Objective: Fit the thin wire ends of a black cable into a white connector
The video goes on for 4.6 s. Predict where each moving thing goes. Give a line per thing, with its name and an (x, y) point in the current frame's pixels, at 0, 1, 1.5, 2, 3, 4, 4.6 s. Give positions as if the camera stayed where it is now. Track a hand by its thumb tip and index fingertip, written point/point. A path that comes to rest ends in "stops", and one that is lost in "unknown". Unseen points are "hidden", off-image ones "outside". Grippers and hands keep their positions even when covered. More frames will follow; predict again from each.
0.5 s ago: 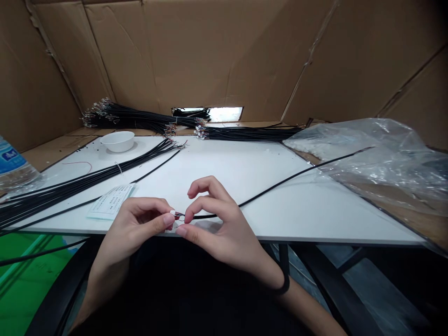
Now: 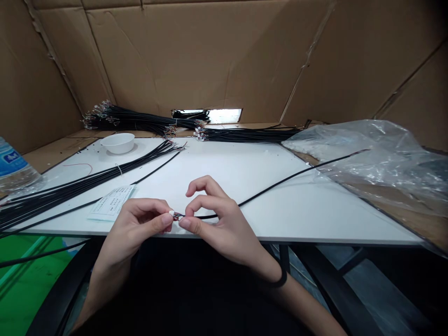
black cable with thin wire ends: (270, 189) (268, 186) (269, 186) (271, 185) (275, 186) (271, 197) (267, 150)
small white connector: (171, 214) (178, 218) (178, 218) (177, 214) (179, 221) (164, 206) (136, 171)
left hand: (175, 213)/(173, 226) (184, 221)/(181, 231) (184, 222)/(183, 231) (182, 216)/(183, 226) (184, 226)/(187, 230) (168, 205)/(168, 215) (158, 207)/(160, 212)
right hand: (178, 219)/(188, 225) (173, 224)/(188, 227) (171, 224)/(189, 229) (184, 219)/(187, 222) (187, 221)/(184, 227) (191, 209)/(184, 211) (185, 159)/(176, 167)

